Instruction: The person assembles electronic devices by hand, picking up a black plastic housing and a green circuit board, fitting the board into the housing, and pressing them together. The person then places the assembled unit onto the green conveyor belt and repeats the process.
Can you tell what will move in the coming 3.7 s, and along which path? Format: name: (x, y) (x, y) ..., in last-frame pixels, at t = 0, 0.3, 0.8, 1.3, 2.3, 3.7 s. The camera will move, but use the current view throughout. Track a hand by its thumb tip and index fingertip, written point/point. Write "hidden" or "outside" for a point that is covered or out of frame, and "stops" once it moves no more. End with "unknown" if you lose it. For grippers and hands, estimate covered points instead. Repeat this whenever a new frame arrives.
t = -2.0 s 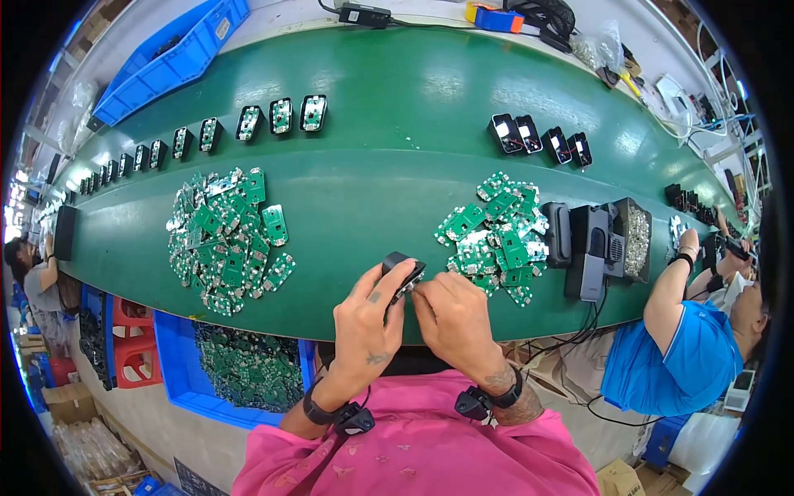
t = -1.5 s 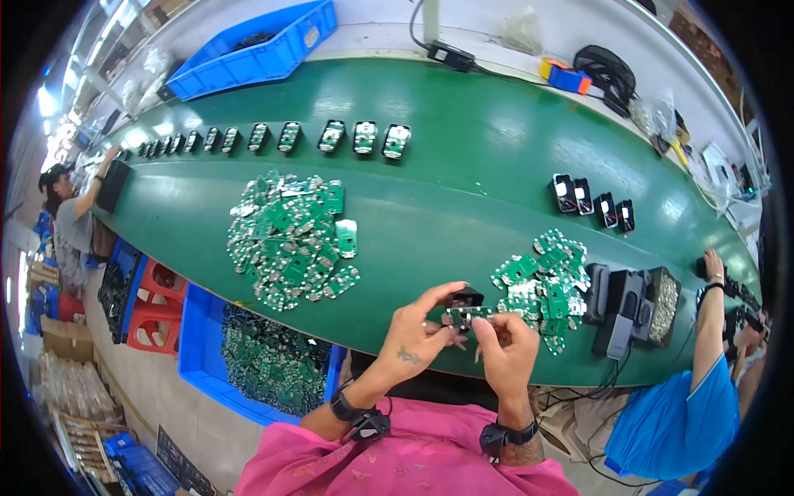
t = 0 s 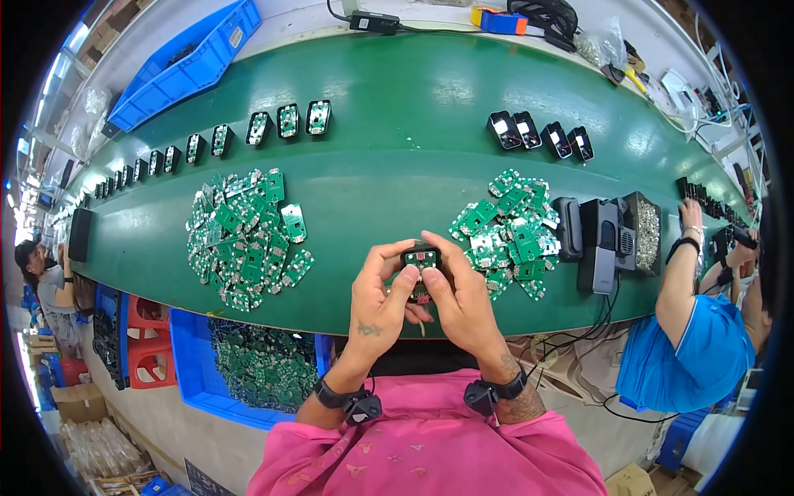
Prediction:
black plastic housing: (421, 270) (420, 269) (421, 271) (402, 232) (332, 117) (332, 117)
green circuit board: (421, 274) (420, 273) (421, 273) (404, 234) (331, 115) (331, 115)
black plastic housing: (504, 130) (504, 130) (504, 130) (504, 130) (501, 118) (410, 243)
left hand: (411, 267)/(410, 245) (410, 263)/(410, 244) (414, 267)/(410, 247) (386, 220)/(388, 201) (491, 145)/(472, 101) (426, 282)/(433, 249)
right hand: (427, 270)/(429, 242) (427, 267)/(424, 237) (431, 268)/(426, 239) (409, 255)/(418, 220) (426, 288)/(434, 279) (437, 275)/(430, 259)

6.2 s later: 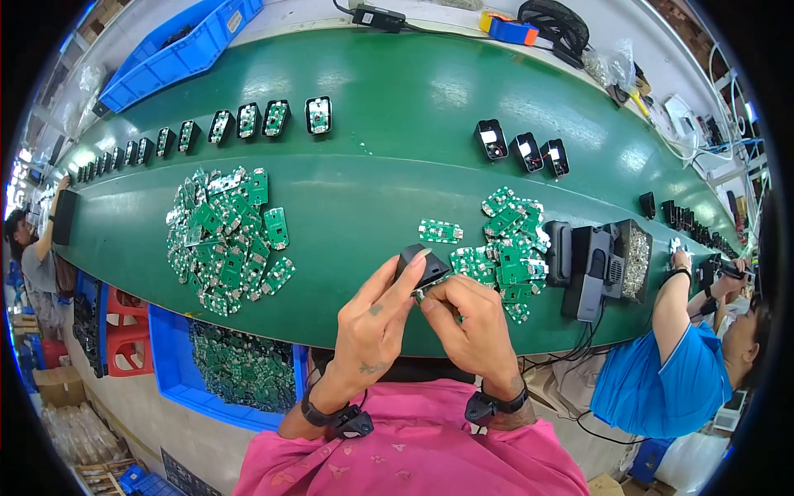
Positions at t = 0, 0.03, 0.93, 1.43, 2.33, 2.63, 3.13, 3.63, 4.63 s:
black plastic housing: (423, 267) (423, 266) (381, 275) (368, 301) (360, 287) (393, 287) (390, 297) (394, 297) hidden
green circuit board: (429, 285) (429, 284) (386, 291) (383, 308) (357, 320) (390, 313) (390, 302) (394, 300) hidden
left hand: (403, 297)/(420, 256) (404, 296)/(422, 257) (405, 288)/(403, 241) (410, 299)/(406, 243) (383, 292)/(388, 260) (386, 295)/(386, 247) (391, 281)/(392, 256) (394, 277)/(396, 258) (388, 111)/(369, 77)
right hand: (426, 305)/(433, 304) (427, 304)/(433, 304) (427, 290)/(431, 287) (425, 288)/(435, 297) (402, 310)/(411, 317) (412, 301)/(420, 311) (411, 291)/(423, 286) (409, 284)/(409, 249) (368, 322)/(371, 310)

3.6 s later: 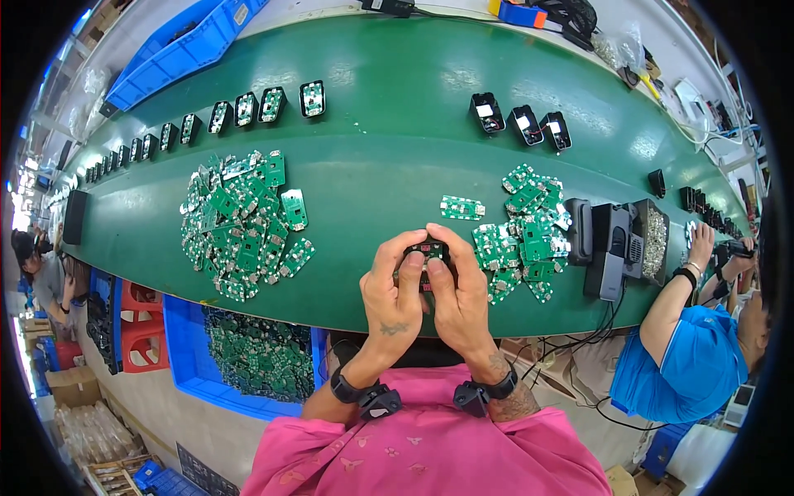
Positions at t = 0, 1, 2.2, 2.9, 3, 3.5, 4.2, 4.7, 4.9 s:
black plastic housing: (424, 264) hidden (332, 101) stops
green circuit board: (424, 267) hidden (331, 100) stops
black plastic housing: (486, 113) (486, 113) (385, 236) (430, 333) (425, 326) (434, 303) (439, 292) (436, 288) (433, 285)
green circuit board: (462, 208) (462, 208) (442, 298) (440, 300) (439, 309) (443, 313) (440, 304) (441, 296) (440, 296)
left hand: (417, 254)/(419, 235) (404, 93)/(384, 60) (387, 250)/(409, 243) (439, 313)/(448, 329) (439, 317)/(444, 304) (446, 342)/(436, 269) (438, 316)/(441, 270) (438, 311)/(439, 268) (435, 309)/(434, 266)
right hand: (433, 261)/(432, 225) (391, 304)/(393, 291) (444, 323)/(441, 308) (460, 315)/(457, 303) (463, 323)/(461, 312) (462, 327)/(461, 318) (450, 319)/(449, 308) (460, 304)/(464, 301) (451, 310)/(457, 308)

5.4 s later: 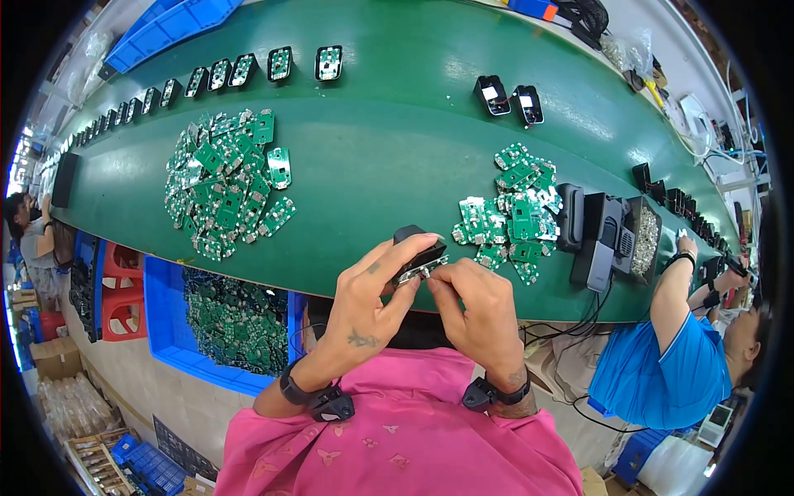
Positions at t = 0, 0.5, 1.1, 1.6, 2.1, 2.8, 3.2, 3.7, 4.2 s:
black plastic housing: (418, 248) (416, 241) (413, 247) (407, 244) (429, 245) (407, 236) (404, 238) (398, 240) (400, 249)
green circuit board: (422, 267) (423, 261) (425, 259) (423, 272) (419, 278) (412, 247) (405, 245) (398, 244) (400, 251)
left hand: (411, 281)/(427, 237) (405, 280)/(429, 238) (417, 277)/(423, 215) (407, 277)/(423, 226) (410, 268)/(422, 221) (402, 262)/(398, 213) (396, 241)/(394, 211) (387, 237)/(388, 211) (391, 246)/(391, 220)
right hand: (434, 283)/(439, 279) (432, 274)/(434, 271) (456, 252)/(458, 252) (442, 259)/(453, 280) (427, 277)/(432, 286) (417, 250)/(427, 265) (412, 248)/(422, 268) (413, 241)/(419, 234) (406, 249)/(406, 215)

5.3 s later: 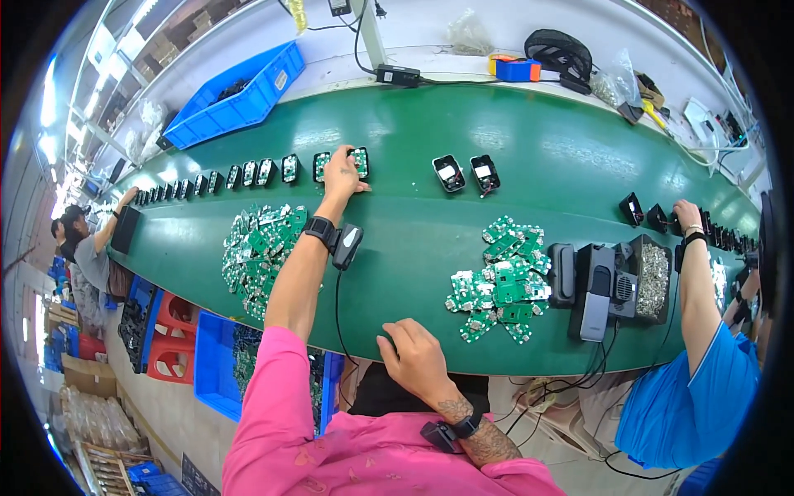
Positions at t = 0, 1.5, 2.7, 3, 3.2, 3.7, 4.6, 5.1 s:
black plastic housing: (448, 174) (416, 211) (448, 251) (453, 247) (452, 247) (447, 243) (448, 244) (451, 250)
green circuit board: hidden (478, 290) (464, 272) (458, 268) (454, 268) (456, 263) (454, 269) (471, 273)
left hand: (352, 158)/(354, 150) (416, 220)/(427, 216) (456, 281)/(464, 240) (452, 275)/(464, 241) (452, 273)/(464, 242) (450, 269)/(457, 237) (447, 277)/(460, 246) (450, 285)/(469, 257)
right hand: (385, 339)/(389, 329) (468, 301)/(475, 277) (474, 272)/(482, 268) (468, 279)/(481, 266) (465, 276)/(473, 259) (468, 274)/(473, 271) (459, 283)/(462, 282) (464, 286)/(468, 289)

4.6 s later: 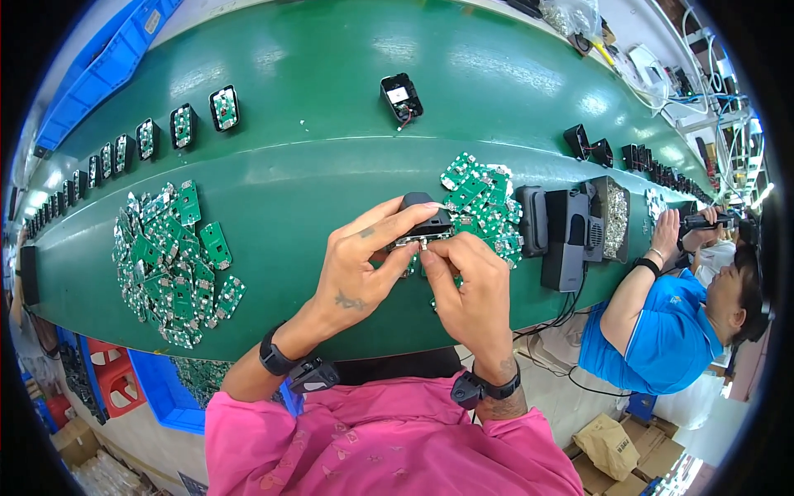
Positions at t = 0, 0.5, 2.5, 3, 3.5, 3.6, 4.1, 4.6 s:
black plastic housing: (424, 216) (425, 222) (433, 215) (423, 222) (418, 232) (418, 232) (412, 230) (287, 121)
green circuit board: (422, 237) (441, 238) (429, 247) (431, 228) (417, 237) (417, 237) (411, 237) (285, 119)
left hand: (411, 247)/(428, 207) (414, 255)/(443, 222) (404, 241)/(428, 195) (409, 246)/(422, 197) (403, 222)/(415, 201) (405, 222)/(416, 203) (400, 221)/(409, 199) (276, 116)/(281, 103)
right hand: (430, 255)/(434, 252) (433, 254)/(438, 256) (433, 246)/(439, 264) (432, 234)/(441, 256) (423, 236)/(430, 221) (424, 237)/(432, 204) (414, 236)/(422, 195) (342, 329)/(368, 340)

